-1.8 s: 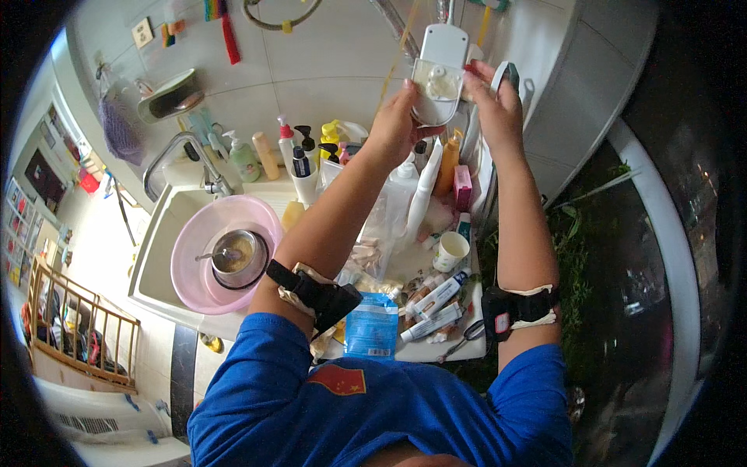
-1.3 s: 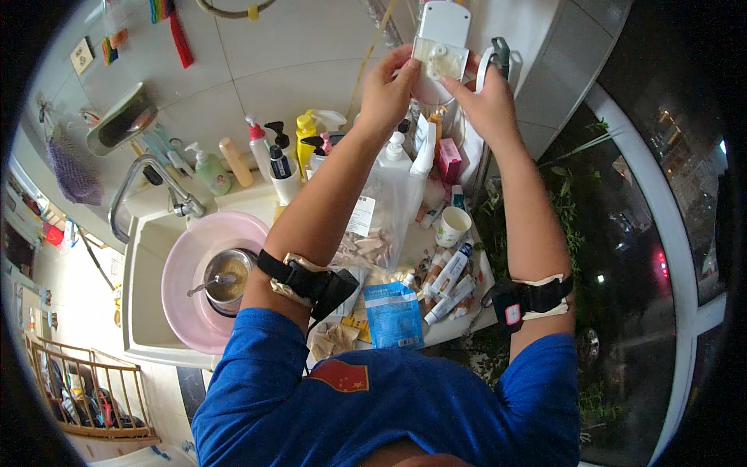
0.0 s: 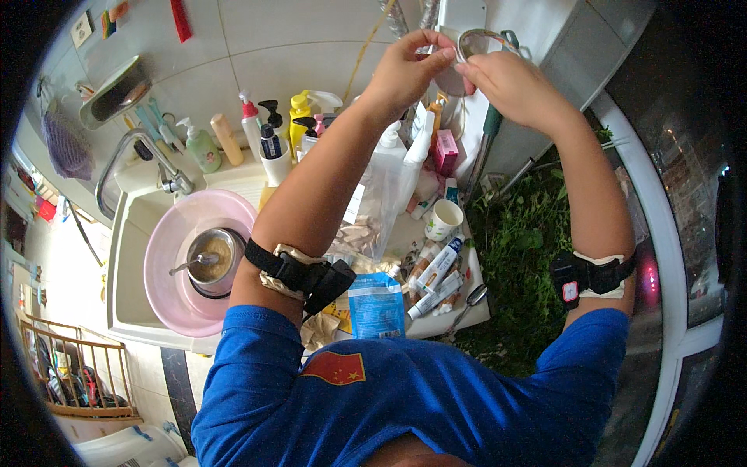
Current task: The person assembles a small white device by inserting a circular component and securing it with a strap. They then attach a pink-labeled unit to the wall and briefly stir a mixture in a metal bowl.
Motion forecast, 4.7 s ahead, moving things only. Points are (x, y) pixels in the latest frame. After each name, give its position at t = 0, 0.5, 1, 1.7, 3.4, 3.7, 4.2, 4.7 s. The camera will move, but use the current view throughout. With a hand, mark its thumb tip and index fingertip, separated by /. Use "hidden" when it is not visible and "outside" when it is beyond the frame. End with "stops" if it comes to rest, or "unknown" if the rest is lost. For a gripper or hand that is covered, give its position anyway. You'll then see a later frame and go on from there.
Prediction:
thin white tape roll: (487, 51) (520, 55) (519, 52) (512, 51) (510, 49) (512, 49) (509, 49) (507, 40)
left hand: (452, 52)/(450, 49) (453, 46)/(447, 49) (444, 45)/(437, 48) (441, 44)/(433, 43) (427, 29)/(422, 28) (428, 27)/(421, 26) (426, 28)/(420, 29) (444, 36)/(440, 26)
right hand: (459, 68)/(475, 85) (468, 59)/(491, 65) (477, 46)/(486, 40) (468, 42)/(474, 39) (464, 41)/(472, 40) (463, 41)/(473, 40) (463, 42)/(475, 39) (461, 37)/(476, 35)

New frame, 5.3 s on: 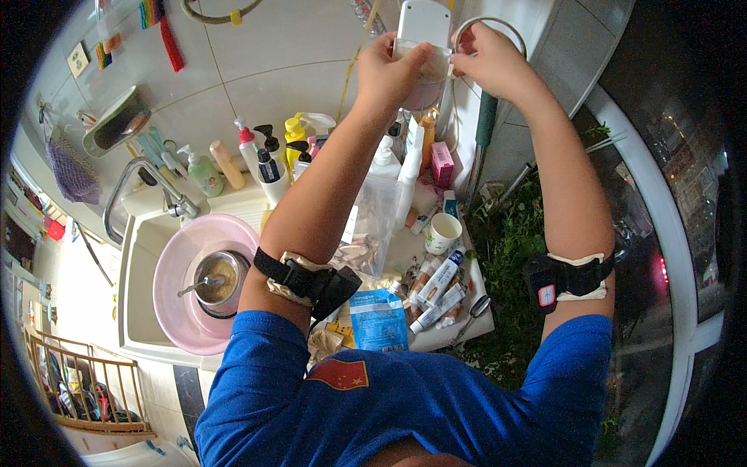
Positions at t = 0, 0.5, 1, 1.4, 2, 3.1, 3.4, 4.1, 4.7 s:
white and pink corded controller: (421, 55) (418, 54) (415, 52) (413, 53) (407, 52) (406, 48) (409, 51) (414, 53) (455, 59)
thin white tape roll: (489, 48) (478, 53) (479, 55) (472, 62) (447, 85) (475, 60) (473, 68) (482, 84) hidden
left hand: (428, 48)/(418, 41) (424, 46)/(413, 40) (439, 53)/(415, 45) (434, 52)/(411, 44) (428, 52)/(408, 47) (434, 54)/(424, 39) (433, 57)/(425, 42) (440, 50)/(419, 38) (449, 124)/(412, 65)
right hand: (452, 56)/(456, 41) (445, 54)/(444, 61) (443, 52)/(439, 61) (440, 53)/(435, 62) (435, 54)/(438, 62) (438, 53)/(433, 56) (440, 53)/(433, 59) (459, 52)/(450, 64) (501, 51)/(443, 40)

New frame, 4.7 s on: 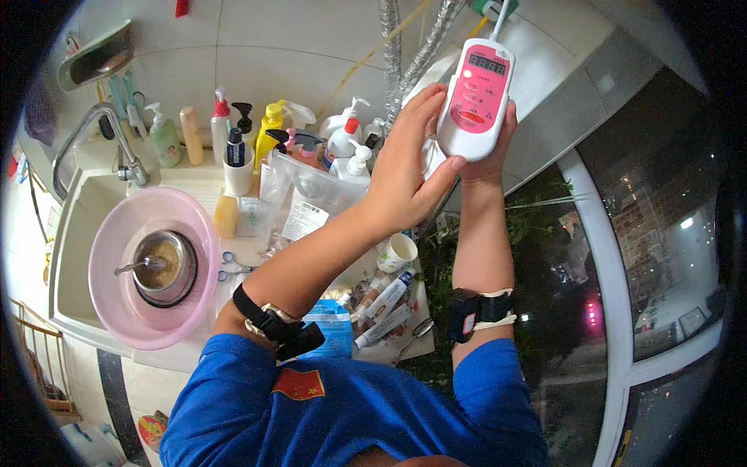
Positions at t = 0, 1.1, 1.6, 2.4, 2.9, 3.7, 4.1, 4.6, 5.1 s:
white and pink corded controller: (476, 100) (474, 101) (475, 100) (478, 102) (477, 102) (476, 101) (474, 100) (473, 101) (449, 86)
left hand: (457, 160)/(444, 94) (455, 169)/(462, 123) (451, 164)/(461, 121) (456, 170)/(466, 121) (456, 168)/(456, 113) (452, 163)/(465, 121) (456, 166)/(442, 90) (463, 165)/(436, 87) (428, 116)/(429, 91)
right hand: (517, 105)/(464, 76) (515, 108)/(462, 76) (514, 108)/(461, 78) (520, 111)/(464, 79) (519, 112)/(466, 79) (516, 111)/(463, 78) (516, 108)/(462, 79) (513, 109)/(457, 82) (492, 111)/(478, 105)

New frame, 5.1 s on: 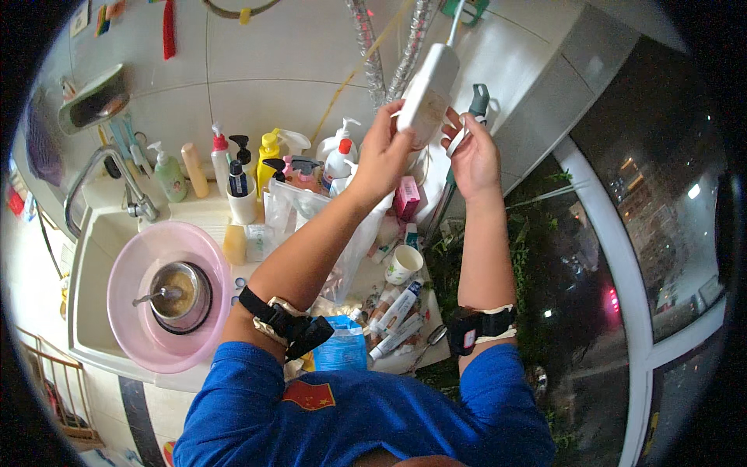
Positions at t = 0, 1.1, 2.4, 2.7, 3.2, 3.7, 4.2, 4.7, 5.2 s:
white and pink corded controller: (427, 96) (435, 96) (414, 90) (413, 90) (416, 90) (423, 88) (418, 86) (419, 92) (419, 94)
thin white tape roll: (461, 134) (467, 125) (476, 134) (478, 136) (458, 136) (444, 115) (443, 119) (462, 129) (454, 131)
left hand: (410, 129)/(409, 103) (430, 116)/(434, 108) (403, 103)/(407, 99) (400, 103)/(410, 98) (399, 103)/(412, 97) (427, 112)/(422, 103) (419, 104)/(412, 97) (415, 97)/(408, 96) (420, 102)/(413, 99)
right hand: (474, 113)/(459, 109) (444, 109)/(430, 110) (461, 115)/(449, 106) (459, 118)/(455, 105) (456, 120)/(438, 118) (451, 104)/(451, 104) (432, 114)/(441, 103) (477, 118)/(473, 115) (459, 115)/(444, 111)

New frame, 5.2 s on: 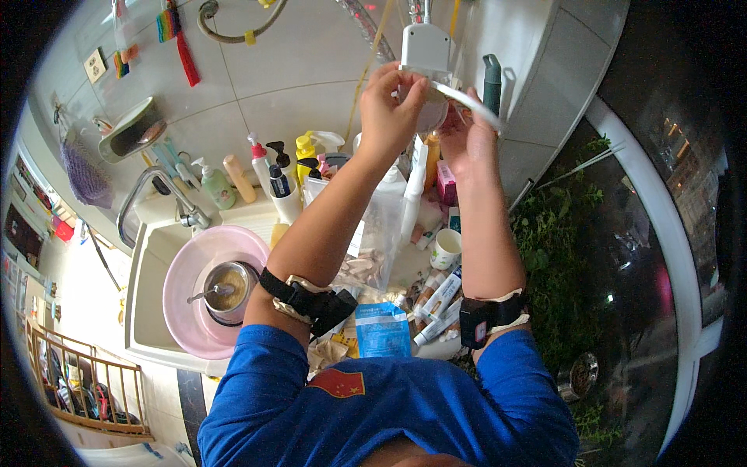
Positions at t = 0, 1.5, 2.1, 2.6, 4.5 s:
thin white tape roll: (469, 106) (474, 111) (480, 98) (478, 94) (478, 90)
left hand: (425, 84)/(419, 82) (407, 77)/(402, 75) (404, 75)/(393, 68) (404, 76)/(391, 72) (410, 67)/(404, 66)
right hand: (470, 89)/(456, 88) (485, 79)/(462, 78) stops

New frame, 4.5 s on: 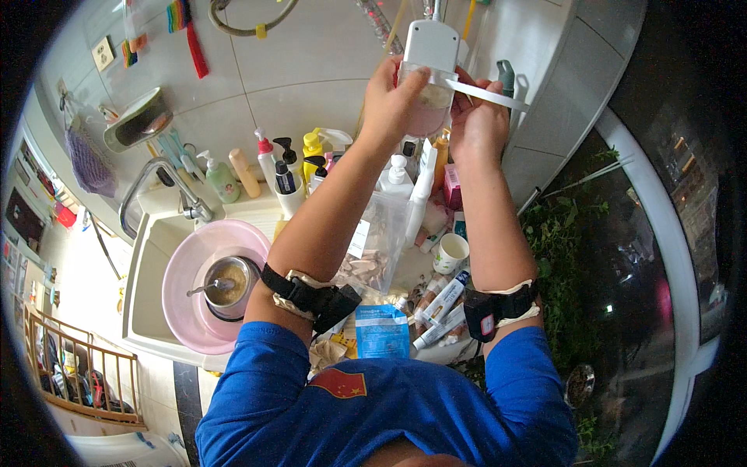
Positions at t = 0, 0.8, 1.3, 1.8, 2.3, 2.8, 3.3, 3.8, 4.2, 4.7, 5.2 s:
white and pink corded controller: (427, 77) (422, 74) (422, 76) (419, 73) (418, 69) (415, 65) (415, 70) (416, 72) (412, 73) (425, 75) (430, 77)
thin white tape roll: (490, 96) (476, 118) (492, 87) (469, 122) (433, 124) (437, 126) (441, 98) (445, 104) (442, 121) (470, 112) (467, 106)
left hand: (423, 69)/(417, 68) (438, 77)/(427, 77) (438, 79)/(424, 75) (433, 77)/(419, 77) (435, 76)/(421, 75) (431, 78)/(413, 78) (433, 80)/(409, 73) (432, 78)/(417, 75) (430, 79)/(414, 76) (442, 78)/(423, 68) (405, 72)/(400, 58)
right hand: (501, 83)/(478, 82) (439, 110)/(475, 76) (468, 85)/(490, 85) (482, 106)/(495, 99) (459, 132)/(472, 87) (423, 99)/(438, 83) (443, 91)/(444, 89) (445, 85)/(442, 96) (443, 86)/(442, 95) (485, 84)/(457, 94) (444, 95)/(454, 79)

